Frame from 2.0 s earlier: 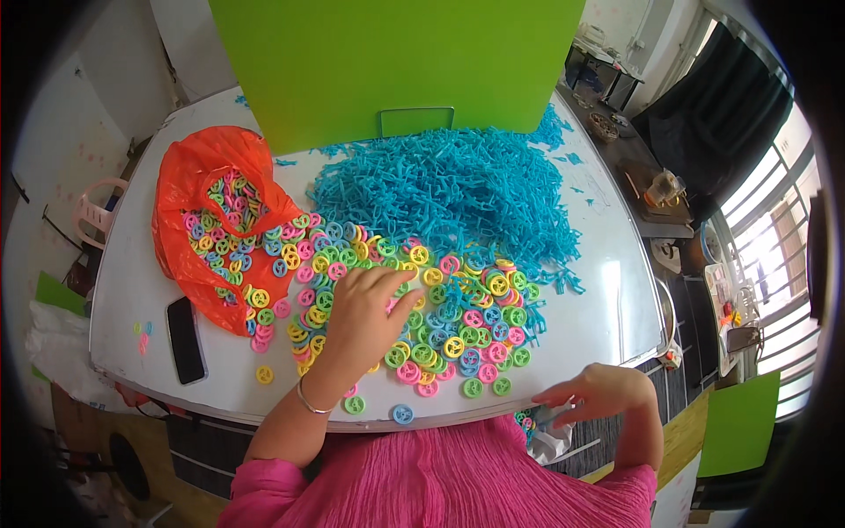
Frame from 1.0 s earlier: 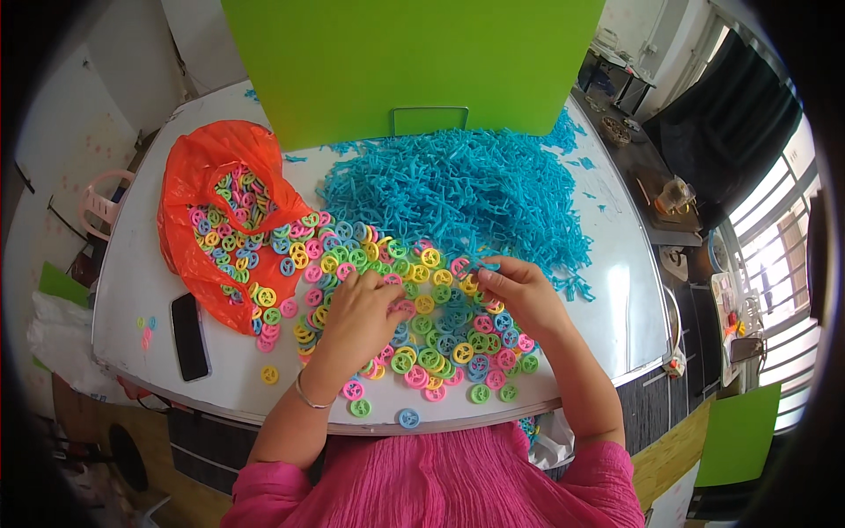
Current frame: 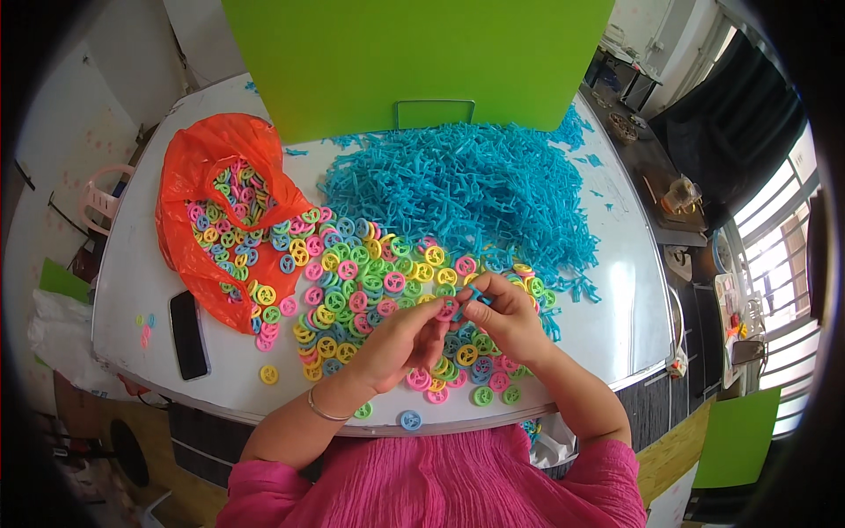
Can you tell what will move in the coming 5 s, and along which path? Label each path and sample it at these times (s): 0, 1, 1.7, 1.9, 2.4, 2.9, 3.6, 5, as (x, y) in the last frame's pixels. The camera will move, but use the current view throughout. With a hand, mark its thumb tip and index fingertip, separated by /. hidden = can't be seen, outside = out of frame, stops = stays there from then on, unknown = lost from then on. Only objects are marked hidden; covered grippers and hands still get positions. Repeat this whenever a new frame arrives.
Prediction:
pink plastic wheel: (446, 309) (442, 320) (454, 332) (453, 331) (449, 324) (438, 302) (468, 301) hidden
blue plastic toy frame: (465, 301) (469, 302) (463, 308) (463, 308) (465, 305) (463, 303) (498, 290) (465, 313)
left hand: (436, 295)/(449, 326) (426, 309)/(459, 334) (441, 320)/(448, 362) (440, 320)/(449, 363) (428, 303)/(443, 352) (449, 313)/(438, 306) (391, 282)/(380, 277) (438, 308)/(442, 299)
right hand: (467, 305)/(461, 297) (459, 310)/(459, 307) (466, 312)/(458, 309) (465, 314)/(457, 310) (467, 306)/(461, 304) (470, 299)/(456, 290) (492, 309)/(493, 288) (453, 324)/(453, 299)

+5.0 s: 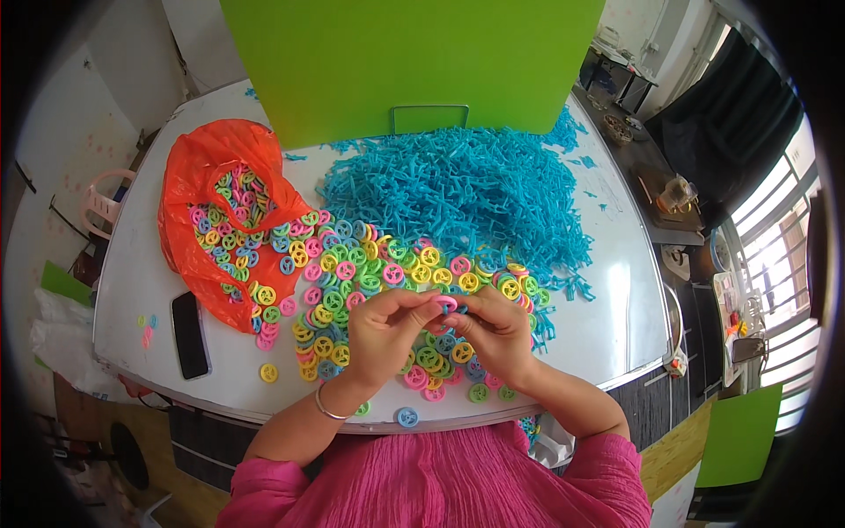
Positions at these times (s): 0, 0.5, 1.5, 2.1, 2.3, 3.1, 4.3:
pink plastic wheel: hidden hidden hidden (401, 272) (379, 257) (434, 302) (437, 315)
blue plastic toy frame: hidden hidden hidden hidden (481, 291) (449, 311) (450, 308)
left hand: (433, 305)/(437, 296) (433, 305)/(439, 296) (359, 308)/(351, 286) (404, 279)/(397, 263) (381, 258)/(380, 249) (422, 294)/(431, 303) (432, 296)/(435, 299)
right hand: (448, 321)/(447, 297) (453, 323)/(453, 289) (566, 444)/(552, 428) (456, 308)/(452, 282) (465, 303)/(468, 284) (458, 310)/(455, 305) (453, 315)/(443, 306)

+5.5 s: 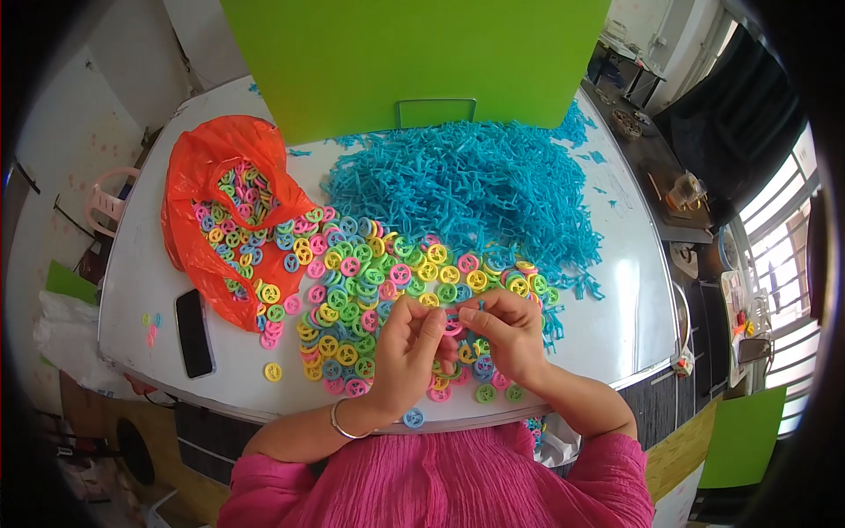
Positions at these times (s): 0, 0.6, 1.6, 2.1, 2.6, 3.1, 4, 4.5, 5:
pink plastic wheel: (452, 327) (448, 322) (451, 318) (452, 316) (443, 319) (429, 320) hidden hidden hidden
blue plastic toy frame: (467, 314) (465, 312) (474, 314) (479, 316) (455, 301) (451, 305) (462, 308) (504, 331) hidden
pink plastic wheel: hidden hidden hidden hidden (419, 284) (438, 297) (445, 305) (483, 335) hidden
left hand: (436, 312)/(433, 318) (432, 310)/(431, 313) (418, 295)/(432, 307) (378, 311)/(367, 305) (415, 288)/(412, 278) (429, 301)/(432, 283) (432, 309)/(437, 293) (364, 252)/(362, 242) (390, 280)/(388, 263)
right hand: (467, 312)/(462, 308) (468, 312)/(463, 310) (462, 332)/(437, 330) (473, 317)/(469, 296) (452, 311)/(449, 293) (447, 316)/(439, 309) (462, 322)/(460, 294) (505, 352)/(491, 329) (564, 442)/(541, 420)

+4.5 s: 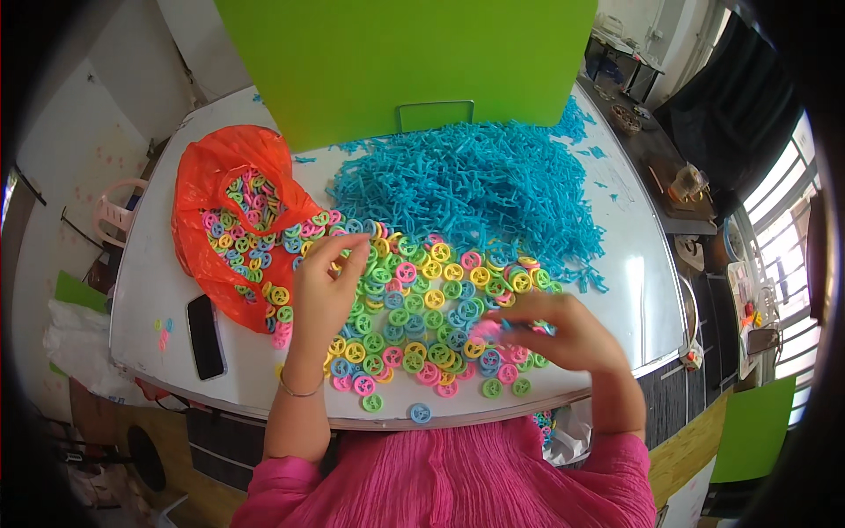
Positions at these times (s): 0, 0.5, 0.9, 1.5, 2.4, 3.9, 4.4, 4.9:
pink plastic wheel: (405, 272) (405, 272) (405, 272) (409, 261) (431, 278) (445, 287) (437, 289) (436, 297)
blue plastic toy frame: hidden hidden hidden (488, 237) (459, 276) (470, 279) (469, 287) (455, 307)
left hand: (368, 252)/(366, 243) (395, 279)/(392, 263) (402, 283)/(395, 266) (415, 266)/(411, 257) (423, 276)/(432, 269) (440, 285)/(441, 280) (429, 278)/(441, 298) (424, 284)/(436, 310)
right hand: (508, 346)/(494, 322) (572, 435)/(547, 413) (489, 253)/(487, 235) (500, 224)/(496, 210) (455, 306)/(453, 256) (456, 298)/(449, 281) (467, 280)/(450, 280) (459, 295)/(445, 288)

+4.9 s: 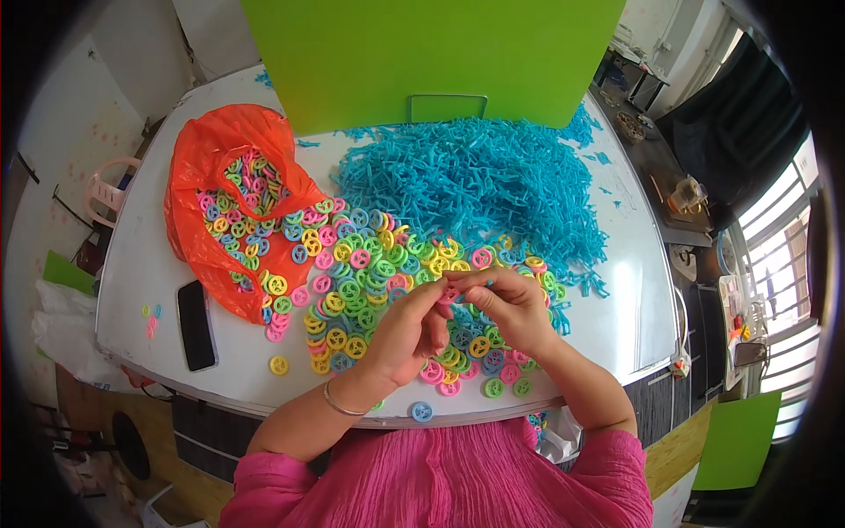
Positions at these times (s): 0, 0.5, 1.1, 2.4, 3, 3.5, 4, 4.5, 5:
pink plastic wheel: (449, 294) (456, 302) (462, 305) (463, 297) (463, 295) (468, 309) (464, 302) (446, 276) (485, 300)
blue plastic toy frame: (465, 305) (476, 290) (483, 287) hidden (468, 310) (482, 313) (477, 306) (473, 284) (498, 274)
left hand: (434, 281)/(444, 307) (440, 289)/(450, 311) (442, 296)/(458, 312) (456, 302)/(462, 314) (457, 301)/(464, 298) (465, 321)/(464, 297) (463, 322)/(455, 301) (436, 280)/(438, 263) (416, 272)/(411, 247)
right hand: (470, 293)/(455, 285) (468, 290)/(455, 283) (474, 286)/(462, 286) (477, 318)/(469, 310) (500, 297)/(488, 291) (493, 322)/(488, 308) (485, 317)/(488, 302) (488, 300)/(494, 239) (503, 275)/(494, 260)

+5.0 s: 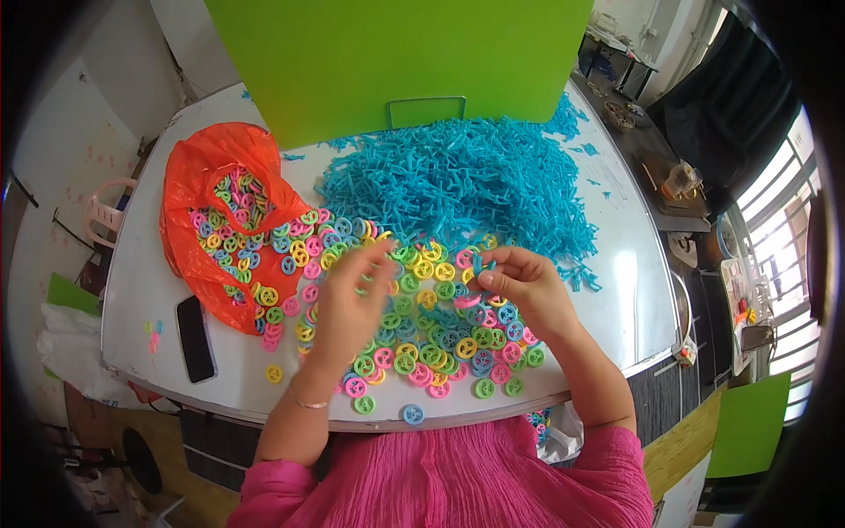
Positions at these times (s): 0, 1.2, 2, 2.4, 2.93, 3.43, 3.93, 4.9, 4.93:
pink plastic wheel: (467, 301) (437, 324) hidden hidden hidden hidden hidden hidden hidden
blue plastic toy frame: (479, 275) (454, 303) (456, 300) hidden hidden hidden hidden hidden hidden
left hand: (397, 277)/(390, 252) (425, 300)/(433, 289) (422, 298)/(433, 285) (358, 250)/(367, 234) (388, 348)/(386, 338) (394, 346)/(388, 324) (346, 276)/(337, 271) (399, 269)/(390, 264) (400, 268)/(392, 261)
right hand: (484, 275)/(475, 260) (442, 318)/(440, 295) (452, 317)/(445, 282) (474, 311)/(464, 288) (580, 443)/(564, 416) (445, 425)/(437, 411) (438, 368)/(428, 350) (465, 226)/(467, 214) (464, 225)/(467, 212)

